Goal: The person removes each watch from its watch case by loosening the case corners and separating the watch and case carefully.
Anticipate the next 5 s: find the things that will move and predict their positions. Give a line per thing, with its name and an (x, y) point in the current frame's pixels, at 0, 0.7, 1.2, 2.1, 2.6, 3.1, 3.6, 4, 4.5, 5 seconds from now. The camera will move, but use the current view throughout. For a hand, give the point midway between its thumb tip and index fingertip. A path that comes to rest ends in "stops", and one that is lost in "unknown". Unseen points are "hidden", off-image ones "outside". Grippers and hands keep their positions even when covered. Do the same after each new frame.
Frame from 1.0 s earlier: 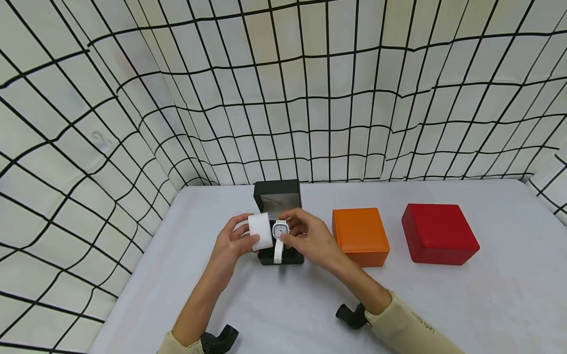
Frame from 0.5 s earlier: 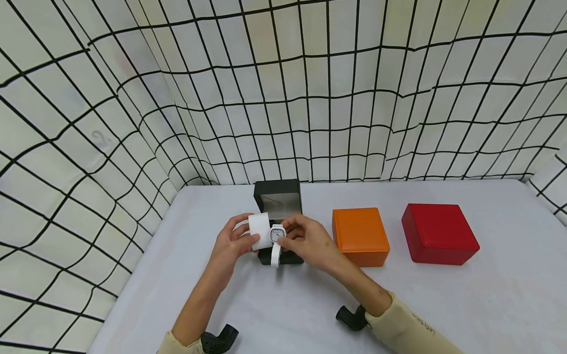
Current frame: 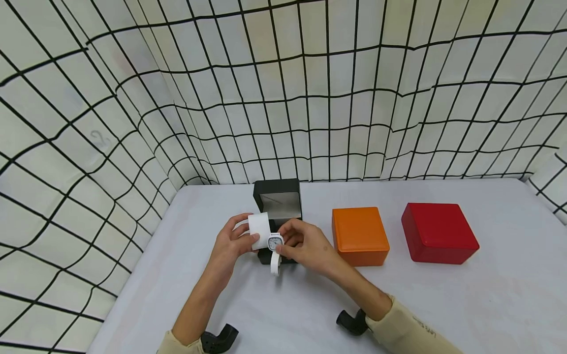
white wristwatch: (276, 248) (273, 254) (273, 261) (272, 276) (272, 282) (273, 283) (272, 287) stops
right hand: (267, 243) (263, 247) (264, 255) (264, 270) (262, 276) (263, 277) (263, 281) (263, 280) (265, 269) (267, 243)

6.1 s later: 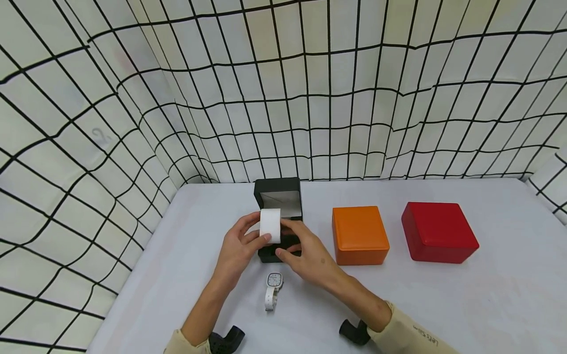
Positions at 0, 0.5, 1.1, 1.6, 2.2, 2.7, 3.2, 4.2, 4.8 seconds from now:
white watch cushion: (270, 225) (270, 226) (271, 226) (272, 226) (273, 228) (272, 229) (275, 231) stops
left hand: (256, 223) (257, 224) (257, 226) (257, 227) (257, 230) (256, 230) (258, 232) stops

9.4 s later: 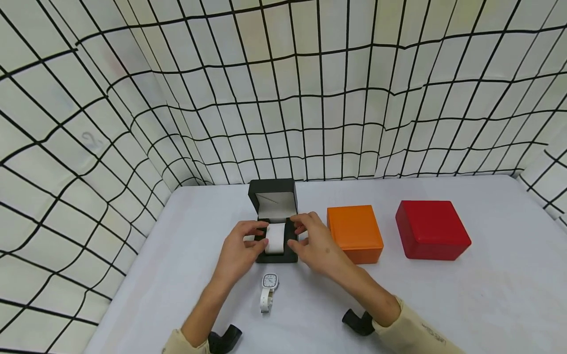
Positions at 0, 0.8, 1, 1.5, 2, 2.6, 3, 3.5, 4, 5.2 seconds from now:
left hand: (258, 233) (287, 231) (294, 234) (307, 240) (313, 244) (315, 245) (318, 247) (320, 248) (321, 249) (324, 244)
right hand: (279, 231) (307, 211) (314, 209) (327, 209) (337, 210) (345, 214) (349, 217) (348, 221) (343, 226) (344, 232)

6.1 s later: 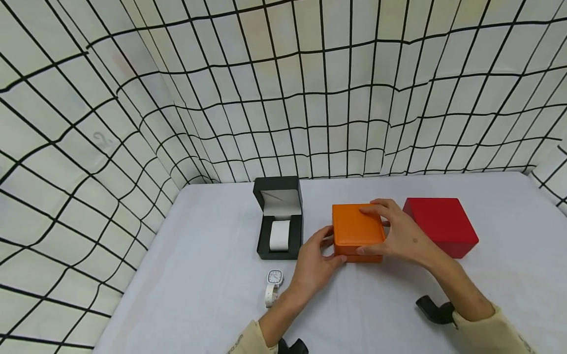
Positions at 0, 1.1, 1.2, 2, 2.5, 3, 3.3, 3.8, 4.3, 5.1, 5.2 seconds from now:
right hand: (348, 229) (347, 219) (347, 219) (347, 215) (347, 215) (347, 211) (347, 210) (347, 206) stops

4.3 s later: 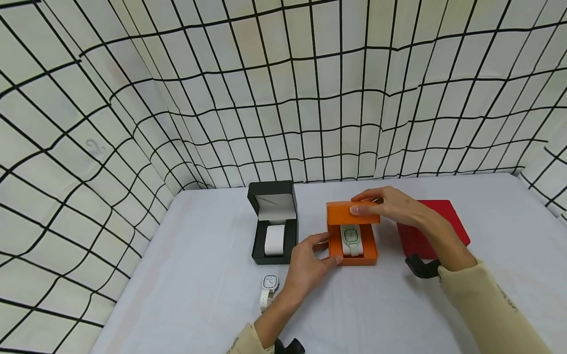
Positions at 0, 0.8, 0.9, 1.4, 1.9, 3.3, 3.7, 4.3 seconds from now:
right hand: (341, 205) (338, 208) (338, 207) (338, 202) (338, 198) (339, 204) (340, 201) (340, 194)

